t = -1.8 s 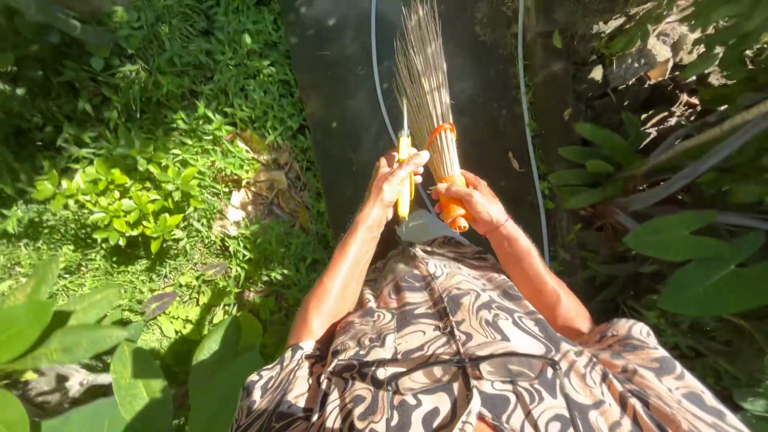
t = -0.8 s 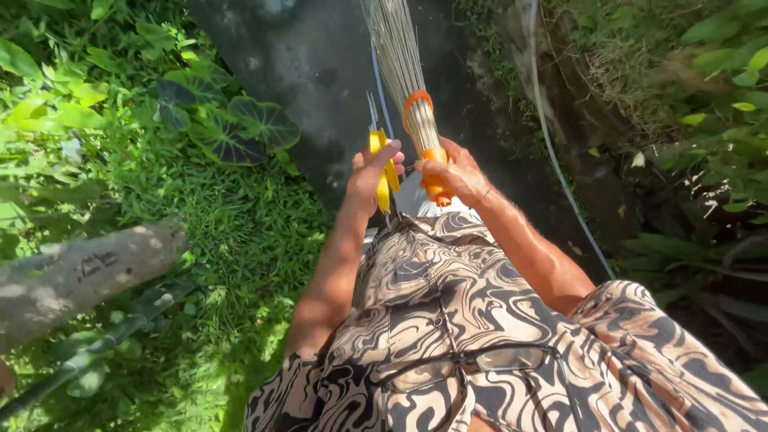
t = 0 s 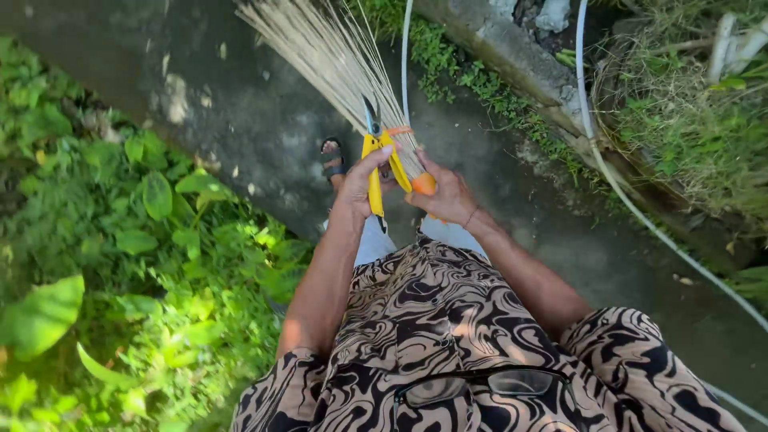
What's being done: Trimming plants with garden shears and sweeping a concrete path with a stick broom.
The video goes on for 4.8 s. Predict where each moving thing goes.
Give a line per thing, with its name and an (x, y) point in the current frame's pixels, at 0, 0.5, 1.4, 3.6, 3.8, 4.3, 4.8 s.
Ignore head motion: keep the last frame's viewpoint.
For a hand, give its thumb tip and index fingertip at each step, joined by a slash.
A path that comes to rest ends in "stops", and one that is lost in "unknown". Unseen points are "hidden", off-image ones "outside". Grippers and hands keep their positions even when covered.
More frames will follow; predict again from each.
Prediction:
stick broom with orange handle: (358, 90) (347, 33) outside (383, 15) (382, 18) (347, 42) (335, 63)
yellow garden shears: (378, 154) (336, 52) (387, 25) (393, 60) (393, 60) (378, 74) (368, 89)
white garden hose: (404, 72) (404, 72) (408, 62) hidden hidden (423, 86) (423, 86)
left hand: (394, 147)/(392, 144) (350, 49)/(344, 51) (397, 31)/(391, 22) (405, 67)/(399, 56) (405, 67)/(398, 53) (388, 73)/(380, 65) (374, 82)/(370, 80)
right hand: (408, 200)/(418, 154) (344, 91)/(360, 62) (419, 39)/(419, 27) unknown

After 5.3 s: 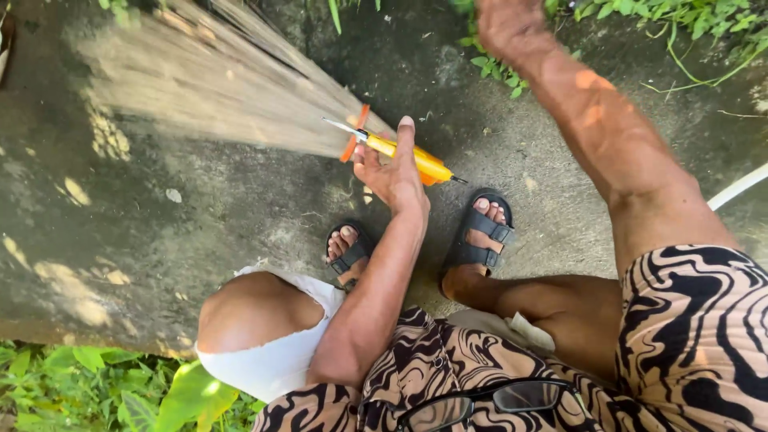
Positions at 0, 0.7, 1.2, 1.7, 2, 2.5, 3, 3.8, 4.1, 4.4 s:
yellow garden shears: (390, 148) (406, 140) (413, 137) (434, 123) (447, 100) (582, 89) (567, 94) (539, 80) (510, 57) (474, 70)
clump of green weeds: (504, 37) (504, 37) (504, 37) (504, 37) (504, 37) (504, 37) (501, 18) (467, 23) (454, 23) (390, 36)
left hand: (402, 125)/(366, 140) (428, 123)/(412, 126) (434, 120)/(415, 120) (459, 104)/(438, 104) (473, 87)/(459, 80) (605, 110)/(566, 70) (483, 47)/(488, 43) (438, 44)/(442, 25) (429, 49)/(438, 21) (372, 57)/(364, 34)
right hand: outside (489, 34)/(540, 40) (522, 27)/(518, 48) (467, 16)/outside (507, 138)/(500, 85) (561, 129)/(556, 108) (562, 128)/(557, 117) (541, 110)/(526, 103) (503, 74)/(492, 80) (477, 91)/(466, 91)

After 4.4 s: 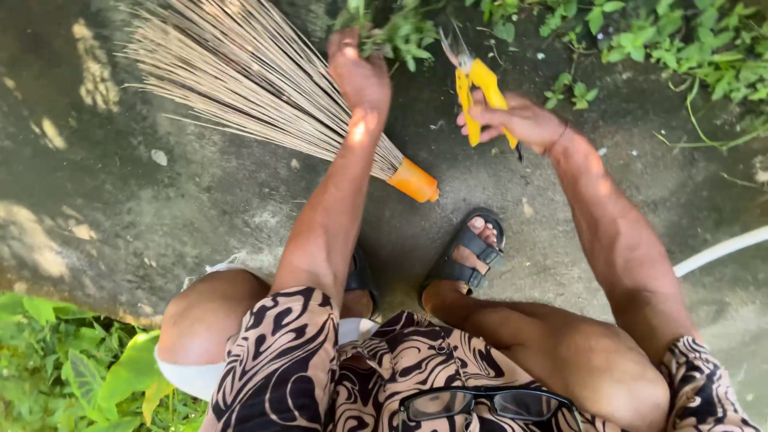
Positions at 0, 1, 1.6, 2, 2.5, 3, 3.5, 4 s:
stick broom with orange handle: (294, 106) (294, 106) (294, 106) (294, 106) (294, 106) (294, 106) (284, 109) (248, 96)
yellow garden shears: (476, 86) (473, 85) (495, 73) (509, 35) (475, 57) outside (385, 96) (418, 9)
clump of green weeds: (398, 34) (415, 44) (415, 44) (415, 44) (415, 44) (415, 44) hidden hidden
left hand: (376, 53)/(371, 27) (400, 86)/(401, 63) (440, 113)/(448, 102) (441, 100)/(440, 100) (416, 124)/(423, 113) (377, 121)/(373, 106) (383, 133)/(338, 159) (354, 94)/(314, 124)
right hand: (475, 109)/(465, 106) (487, 102)/(456, 98) (495, 106)/(455, 89) (514, 69)/(472, 52) (474, 72)/(461, 78) (432, 26)/(426, 13) (393, 124)/(396, 118) (406, 77)/(414, 37)

